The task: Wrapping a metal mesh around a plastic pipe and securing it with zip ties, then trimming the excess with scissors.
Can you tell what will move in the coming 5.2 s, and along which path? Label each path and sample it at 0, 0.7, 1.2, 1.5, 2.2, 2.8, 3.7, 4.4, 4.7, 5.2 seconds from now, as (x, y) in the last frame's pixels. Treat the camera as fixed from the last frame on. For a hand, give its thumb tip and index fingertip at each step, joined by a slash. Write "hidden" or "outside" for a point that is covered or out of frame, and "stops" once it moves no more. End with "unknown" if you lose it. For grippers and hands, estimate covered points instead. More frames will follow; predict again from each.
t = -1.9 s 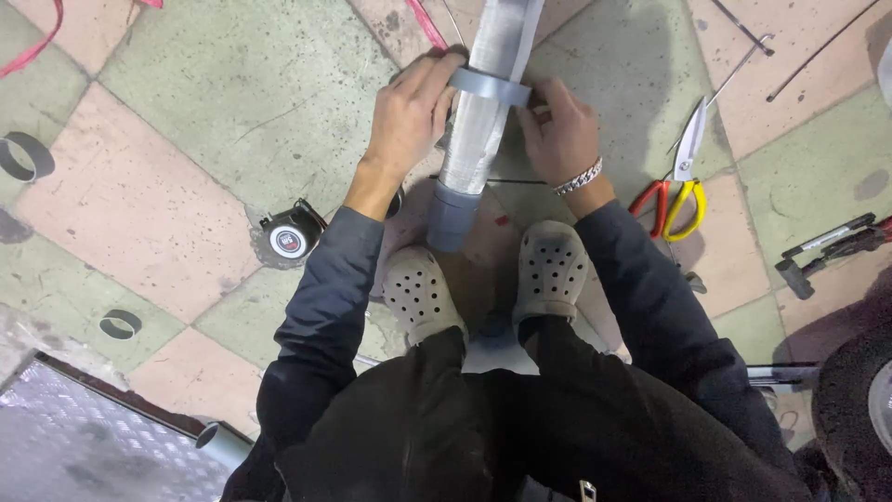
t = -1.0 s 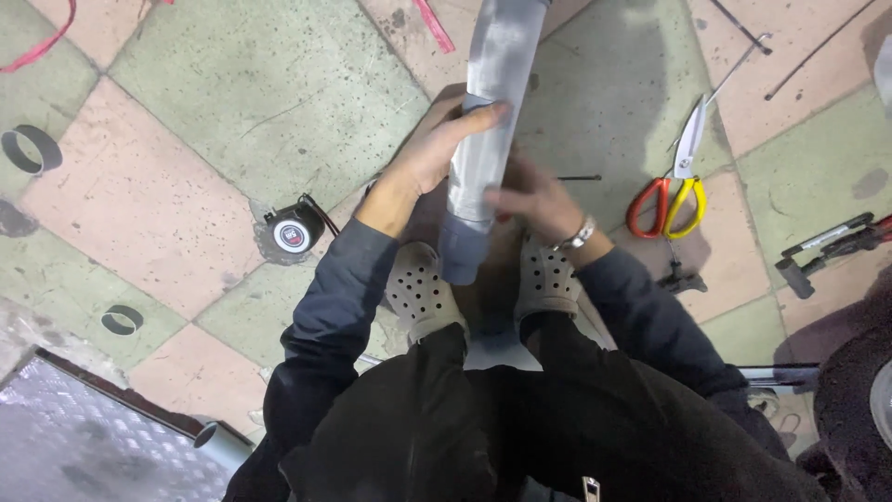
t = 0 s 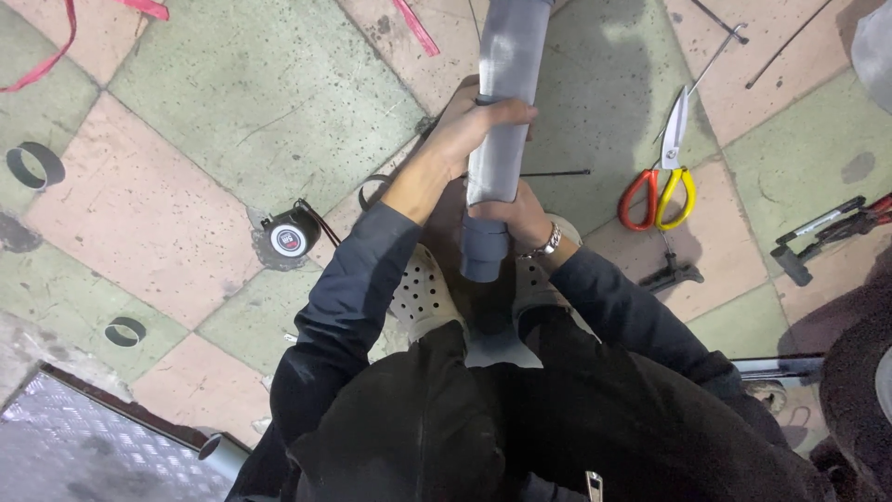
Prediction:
mesh-wrapped gray plastic pipe: (503, 125) (507, 129) (513, 129) (516, 129) (528, 134) (541, 137) (540, 139) (518, 140) (513, 142) (539, 137)
gray plastic ring: (499, 103) (509, 115) (521, 114) (520, 114) (532, 115) (545, 121) (544, 124) (521, 125) (516, 126) (544, 120)
gray plastic ring: (486, 229) (492, 227) (498, 229) (500, 226) (507, 234) (516, 236) (516, 236) (500, 233) (495, 233) (523, 236)
left hand: (527, 114)/(532, 105) (516, 120)/(500, 101) (515, 120)/(512, 89) (524, 117)/(507, 103) (516, 92)/(517, 91) (535, 102)/(512, 77) (533, 104)/(503, 77) (524, 124)/(498, 88) (521, 126)/(493, 91) (531, 126)/(527, 81)
right hand: (476, 214)/(472, 183) (476, 212)/(486, 191) (521, 181)/(527, 143) (537, 127)/(540, 97) (565, 127)/(550, 95) (600, 74)/(543, 78) (594, 56)/(531, 87) (551, 139)/(547, 110) (538, 140)/(543, 116) (524, 210)/(508, 184)

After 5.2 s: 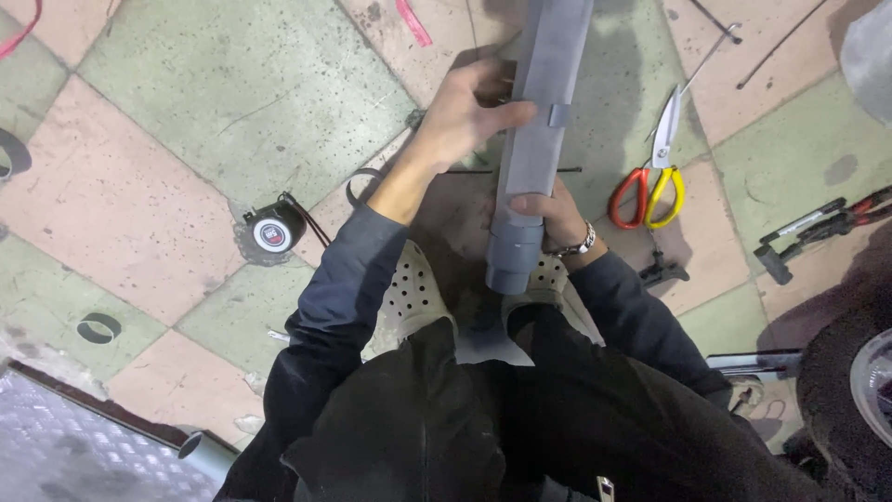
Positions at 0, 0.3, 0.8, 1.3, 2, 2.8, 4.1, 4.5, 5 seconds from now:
mesh-wrapped gray plastic pipe: (538, 131) (548, 137) (552, 134) (536, 135) (526, 140) (555, 137) (502, 137) (529, 132) (529, 132)
gray plastic ring: (545, 114) (551, 120) (555, 119) (550, 124) (535, 129) (377, 86) (332, 92) stops
gray plastic ring: (519, 231) (530, 247) (531, 245) (517, 230) (508, 231) (530, 240) (483, 256) (495, 250) (495, 250)
black zip tie: (708, 14) (708, 14) (708, 14) (708, 14) (708, 14) (708, 14) (535, 115) (493, 71) (506, 99)
left hand: (533, 119)/(528, 74) (510, 121)/(528, 101) (543, 127)/(554, 117) (522, 132)/(540, 108) (520, 148)/(529, 106) (379, 98)/(367, 47) (517, 123)/(511, 94) (504, 102)/(490, 54) (472, 95)/(469, 49)
right hand: (521, 205)/(504, 179) (548, 215)/(501, 193) (562, 179)/(509, 171) (512, 199)/(510, 180) (495, 205)/(499, 182) (549, 214)/(505, 175) (555, 131)/(555, 123) (566, 86)/(562, 68) (579, 121)/(576, 115)

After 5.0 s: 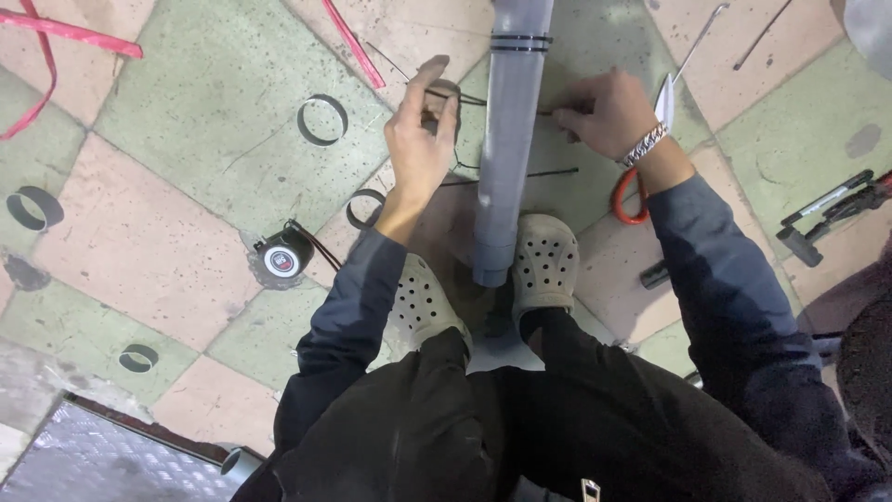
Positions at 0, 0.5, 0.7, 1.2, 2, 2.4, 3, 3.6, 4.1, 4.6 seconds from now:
mesh-wrapped gray plastic pipe: (509, 131) (509, 131) (509, 131) (509, 131) (509, 131) (509, 131) (509, 131) (484, 133) (485, 136) (493, 133)
black zip tie: (486, 103) (527, 114) (533, 114) (504, 116) (538, 113) (538, 114) (533, 125) (488, 116) (490, 120) (497, 118)
left hand: (454, 105)/(442, 62) (499, 120)/(513, 106) (503, 121)/(522, 107) (432, 94)/(427, 104) (508, 119)/(526, 100) (508, 117)/(524, 102) (521, 131)/(537, 108) (456, 120)/(452, 107) (458, 130)/(454, 117) (447, 124)/(447, 124)
right hand: (567, 115)/(563, 110) (550, 123)/(547, 103) (551, 124)/(551, 103) (577, 123)/(589, 127) (547, 127)/(554, 115) (547, 128)/(555, 115) (543, 126)/(549, 124) (468, 173)/(505, 120) (462, 162)/(501, 104) (469, 156)/(506, 110)

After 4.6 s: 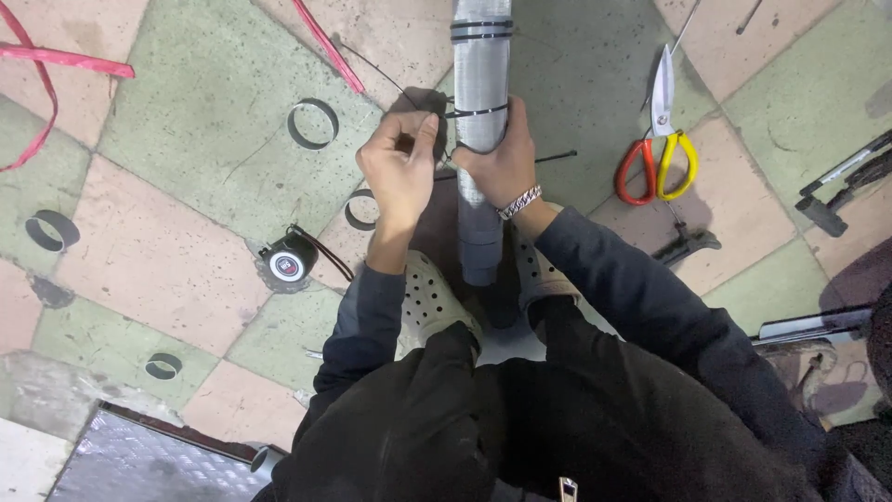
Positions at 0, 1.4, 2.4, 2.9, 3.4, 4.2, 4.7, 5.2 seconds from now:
mesh-wrapped gray plastic pipe: (481, 125) (504, 136) (464, 125) (461, 134) stops
gray plastic ring: (479, 240) (495, 264) (466, 238) (463, 238) (468, 231) stops
black zip tie: (477, 112) (484, 120) (462, 98) (459, 107) stops
black zip tie: (546, 159) (546, 159) (506, 173) (502, 175) (502, 179) (490, 181) (475, 181) (475, 179)
left hand: (428, 122)/(428, 121) (450, 116)/(451, 124) (470, 165)/(461, 134) (467, 184)/(456, 154) (432, 183)/(429, 173) (451, 195)/(452, 183) (472, 174)/(476, 168) (464, 172)/(469, 177)
right hand: (458, 152)/(493, 99) (478, 126)/(485, 126) (530, 175)/(535, 151) (541, 165)/(541, 165) (527, 171)/(532, 174) (503, 178)/(509, 170) (489, 171)/(489, 159) (494, 176)/(493, 167)

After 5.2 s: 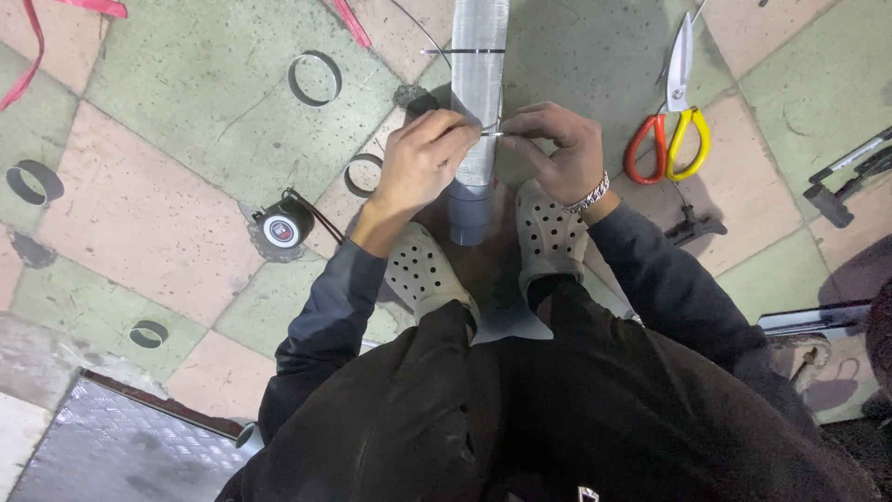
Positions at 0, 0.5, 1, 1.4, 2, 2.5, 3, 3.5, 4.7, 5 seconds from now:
mesh-wrapped gray plastic pipe: (477, 86) (477, 86) (477, 86) (477, 86) (477, 86) (489, 92) (507, 87) (513, 79) (532, 72) (532, 79)
gray plastic ring: (470, 195) (470, 195) (470, 195) (470, 195) (470, 195) (482, 198) (505, 197) (519, 188) (451, 198) (435, 201)
black zip tie: (475, 52) (475, 52) (475, 52) (475, 52) (475, 52) (490, 53) (508, 41) (515, 23) (530, 21) (530, 30)
black zip tie: (489, 132) (489, 136) (496, 143) (499, 127) (498, 132) (487, 134) (501, 126) (507, 112) (536, 116) (530, 133)
left hand: (473, 127)/(478, 134) (473, 131)/(479, 140) (487, 136)/(488, 145) (494, 125)/(496, 121) (496, 137)/(496, 126) (494, 206)/(467, 182) (528, 208)/(511, 180) (525, 199)/(491, 182) (520, 118)/(505, 120) (535, 64)/(499, 13)
right hand: (505, 134)/(506, 123) (504, 137)/(507, 130) (502, 144)/(516, 134) (515, 123)/(517, 127) (506, 132)/(508, 131) (485, 223)/(508, 174) (473, 228)/(505, 180) (501, 204)/(531, 167) (545, 152)/(527, 159) (526, 161)/(522, 144)

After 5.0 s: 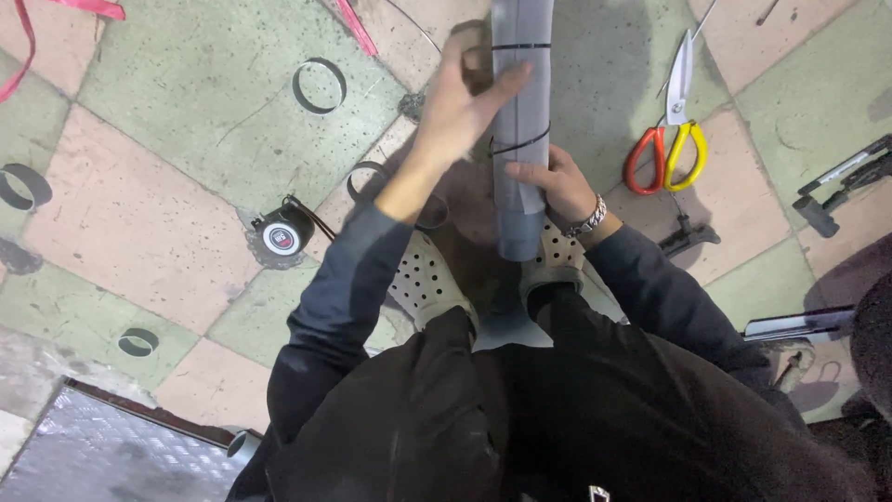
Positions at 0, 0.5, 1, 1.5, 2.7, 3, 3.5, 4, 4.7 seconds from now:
black zip tie: (521, 46) (519, 63) (521, 67) (517, 67) (526, 64) (531, 64) (523, 66) (521, 67) (516, 61)
left hand: (527, 78)/(492, 29) (539, 115)/(526, 59) (508, 167)/(498, 161) (478, 144)/(484, 135) (459, 141)/(443, 122) (464, 140)/(448, 99) (507, 132)/(496, 148) (496, 131)/(492, 149) (506, 126)/(506, 116)
right hand: (516, 171)/(512, 154) (520, 171)/(504, 163) (507, 179)/(508, 156) (496, 180)/(502, 157) (523, 183)/(502, 158) (532, 182)/(507, 163) (507, 183)/(504, 159) (507, 188)/(505, 163) (516, 168)/(498, 152)

